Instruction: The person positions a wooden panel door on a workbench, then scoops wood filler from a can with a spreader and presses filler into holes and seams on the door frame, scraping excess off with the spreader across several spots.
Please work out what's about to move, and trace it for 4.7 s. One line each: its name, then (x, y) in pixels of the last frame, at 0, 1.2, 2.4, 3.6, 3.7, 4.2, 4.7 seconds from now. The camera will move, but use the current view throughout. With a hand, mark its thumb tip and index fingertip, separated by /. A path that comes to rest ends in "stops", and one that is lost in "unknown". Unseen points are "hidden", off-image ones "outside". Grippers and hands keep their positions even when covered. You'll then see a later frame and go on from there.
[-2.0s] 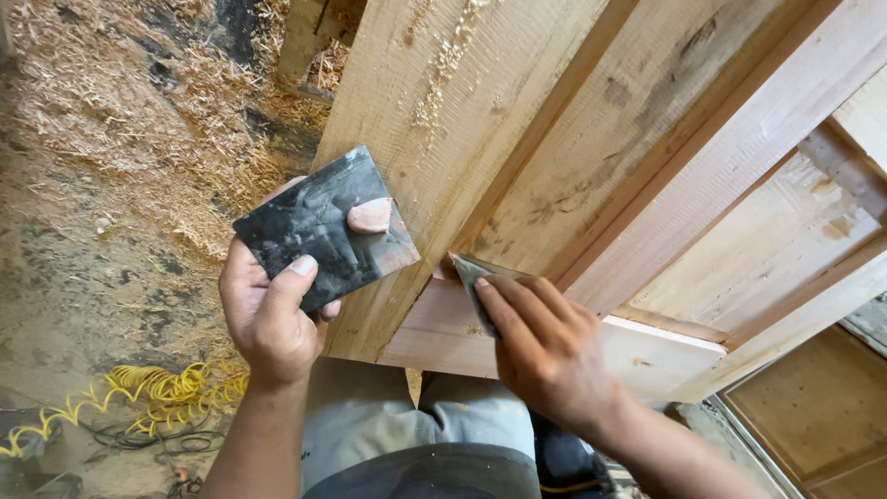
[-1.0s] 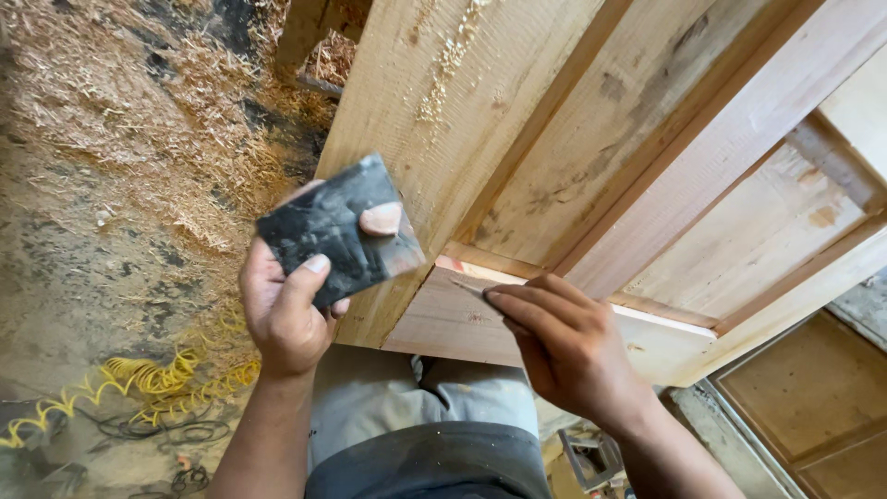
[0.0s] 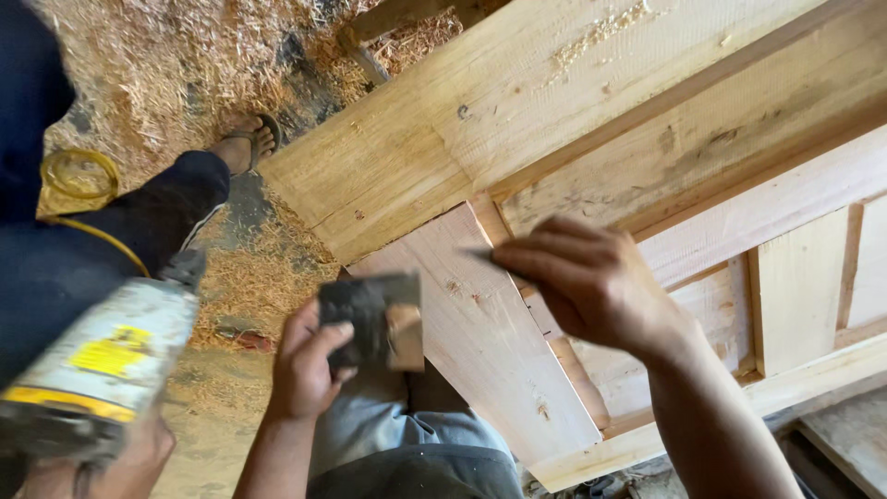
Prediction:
metal plate with a blob of filler: (371, 322) (471, 421) (542, 427) (504, 431) (505, 432) (528, 446) (514, 443)
dark metal spreader blade: (499, 261) (570, 311) (626, 476) (611, 436) (600, 437) (591, 446) (600, 449)
left hand: (347, 328)/(363, 308) (452, 410)/(471, 388) (529, 424)/(541, 413) (494, 427)/(506, 400) (492, 436)/(505, 406) (512, 447)/(523, 421) (500, 443)/(510, 418)
right hand: (514, 264)/(492, 251) (595, 335)/(574, 304) (625, 482)/(634, 468) (620, 442)/(618, 435) (611, 447)/(604, 434) (602, 435)/(592, 419) (601, 437)/(588, 420)

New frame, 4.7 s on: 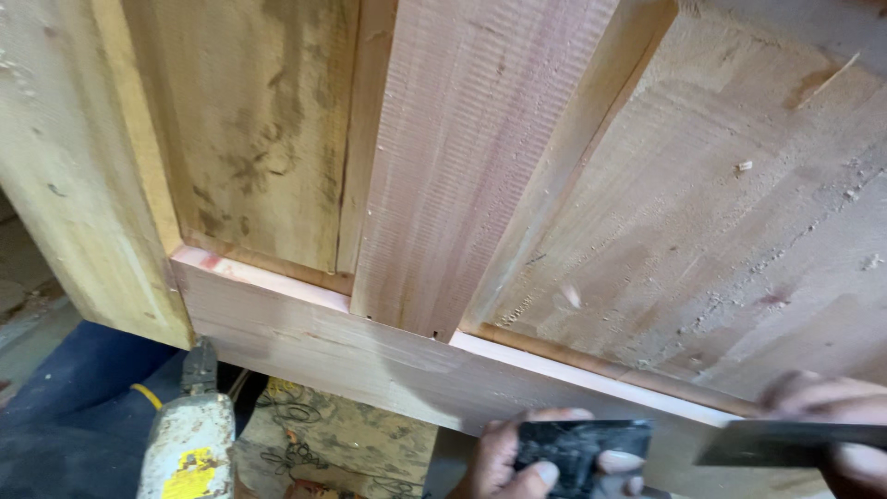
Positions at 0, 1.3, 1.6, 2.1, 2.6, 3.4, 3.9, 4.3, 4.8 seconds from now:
metal plate with a blob of filler: (579, 463) (518, 373) (562, 370) (536, 373) (626, 358) (667, 418) (446, 462) outside outside
dark metal spreader blade: (790, 446) (658, 458) outside outside outside outside (668, 353) (550, 296) (526, 307)
left hand: (542, 470)/(574, 422) (481, 393)/(492, 345) (527, 390)/(534, 338) (506, 388)/(517, 338) (591, 355)/(630, 319) (625, 393)/(669, 376) (406, 451)/(446, 397) outside/(500, 461) (443, 493)/(488, 448)
right hand: (785, 422)/(747, 392) (695, 498)/(691, 485) outside outside outside outside (695, 367)/(667, 353) (567, 303)/(550, 290) (527, 312)/(521, 293)

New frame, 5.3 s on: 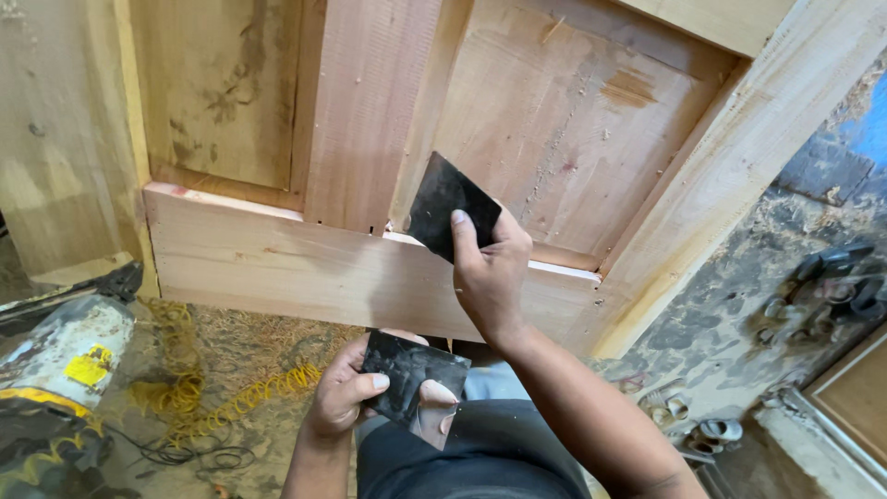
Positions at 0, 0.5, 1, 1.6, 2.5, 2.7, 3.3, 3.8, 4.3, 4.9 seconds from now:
metal plate with a blob of filler: (413, 387) (411, 391) (400, 383) (380, 376) (506, 261) (532, 256) (579, 288) (512, 356) (547, 344) (552, 348)
dark metal spreader blade: (452, 209) (420, 209) (438, 213) (413, 208) (609, 366) (650, 371) (685, 318) (618, 261) (603, 241) (691, 175)
left hand: (380, 377)/(412, 345) (378, 380)/(411, 349) (367, 375)/(400, 343) (346, 371)/(375, 335) (481, 269)/(489, 248) (501, 263)/(509, 244) (562, 314)/(546, 277) (505, 382)/(485, 341) (539, 370)/(520, 332) (550, 376)/(521, 339)
right hand: (456, 212)/(452, 207) (421, 214)/(419, 213) (444, 214)/(443, 208) (407, 212)/(404, 209) (617, 379)/(634, 359) (656, 384)/(677, 366) (697, 320)/(703, 299) (640, 281)/(624, 268) (654, 276)/(656, 264) (708, 207)/(679, 198)

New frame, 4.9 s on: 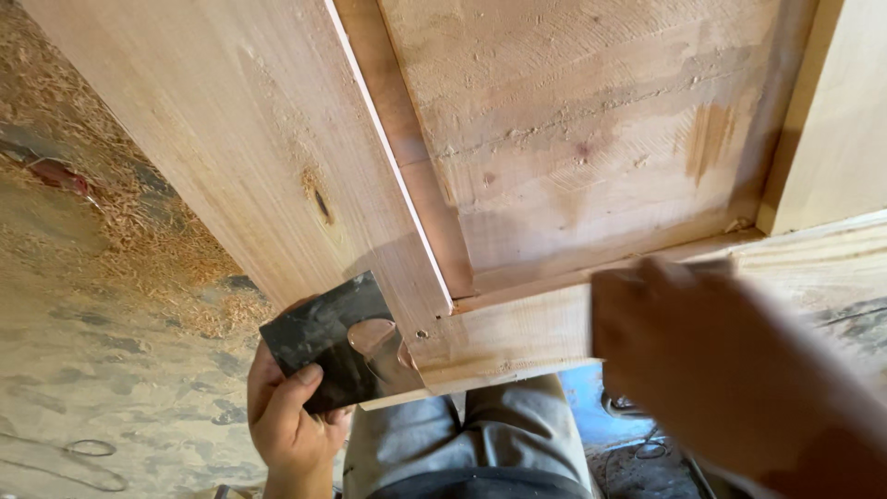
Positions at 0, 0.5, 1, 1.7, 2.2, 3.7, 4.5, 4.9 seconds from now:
metal plate with a blob of filler: (342, 344) (333, 355) (438, 316) (448, 310) (412, 302) (347, 279) (308, 293) (321, 311)
dark metal spreader blade: (651, 294) (659, 283) (585, 375) (562, 389) (549, 372) (529, 313) (475, 299) (483, 279)
left hand: (311, 374)/(315, 306) (301, 386)/(304, 320) (407, 324)/(429, 283) (419, 300)/(433, 284) (375, 319)/(378, 271) (307, 265)/(365, 232) (265, 287)/(325, 242) (277, 302)/(338, 255)
right hand: (634, 334)/(620, 305) (659, 298)/(652, 267) (586, 404)/(565, 365) (578, 412)/(546, 405) (561, 381)/(556, 349) (537, 328)/(538, 303) (486, 327)/(486, 299) (499, 307)/(497, 283)

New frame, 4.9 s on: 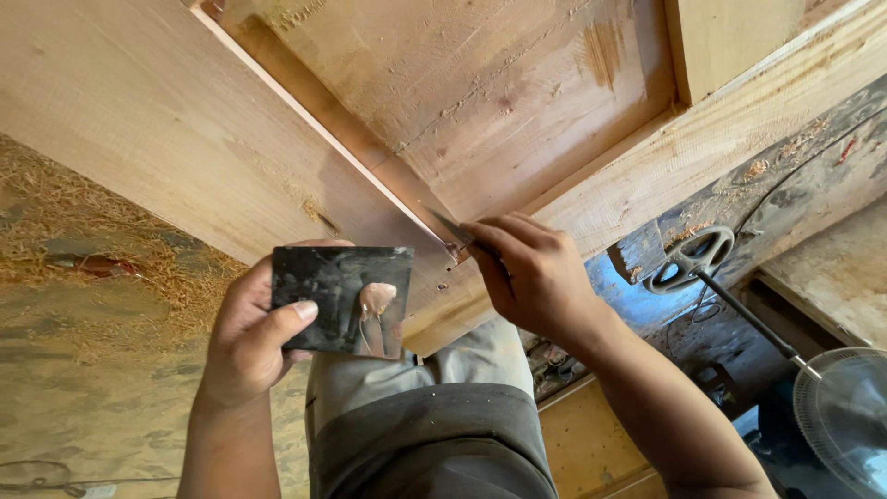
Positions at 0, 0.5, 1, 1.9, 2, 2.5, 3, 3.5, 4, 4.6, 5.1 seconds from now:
metal plate with a blob of filler: (341, 301) (341, 305) (338, 293) (421, 279) (422, 286) (375, 295) (427, 289) (356, 305) (365, 305) (361, 304) (369, 308)
dark metal spreader blade: (455, 230) (443, 234) (508, 237) (565, 258) (547, 276) (498, 279) (479, 314) (489, 240) (489, 245) (496, 235) (496, 245)
left hand: (305, 307)/(337, 255) (309, 310)/(338, 259) (308, 302)/(333, 250) (403, 298)/(397, 261) (403, 302)/(400, 264) (363, 316)/(345, 289) (412, 302)/(406, 265) (350, 323)/(331, 305) (359, 326)/(341, 302) (356, 324)/(338, 300) (363, 334)/(347, 297)
right hand: (476, 248)/(467, 230) (458, 247)/(451, 234) (514, 245)/(514, 231) (589, 257)/(572, 252) (577, 275)/(545, 274) (519, 265)/(490, 279) (502, 322)/(472, 317) (503, 224)/(487, 237) (489, 260)/(470, 250) (498, 226)/(491, 238) (493, 256)/(478, 251)

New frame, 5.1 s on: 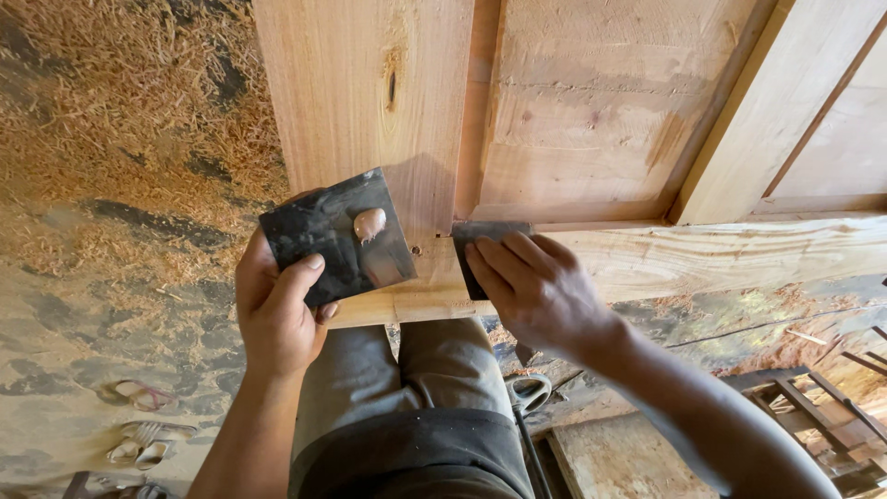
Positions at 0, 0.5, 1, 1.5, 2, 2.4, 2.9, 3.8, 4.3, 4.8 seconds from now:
metal plate with a blob of filler: (338, 238) (351, 241) (407, 234) (429, 257) (339, 225) (334, 233) (340, 231) (385, 212) (341, 240) (336, 238)
dark metal spreader blade: (491, 255) (485, 250) (503, 280) (494, 288) (496, 243) (493, 254) (488, 254) (501, 236) (494, 252) (494, 245)
left hand: (313, 260)/(320, 212) (328, 261)/(333, 212) (383, 252)/(385, 207) (406, 267)/(424, 229) (321, 251)/(313, 203) (316, 254)/(313, 218) (323, 254)/(319, 212) (354, 239)/(360, 184) (314, 263)/(315, 224) (312, 261)/(312, 214)
right hand: (481, 264)/(470, 252) (500, 251)/(475, 254) (513, 285)/(506, 270) (506, 295)/(485, 287) (513, 242)/(499, 237) (486, 268)/(475, 252) (499, 260)/(484, 251) (509, 246)/(497, 228) (493, 268)/(476, 242) (506, 248)/(478, 240)

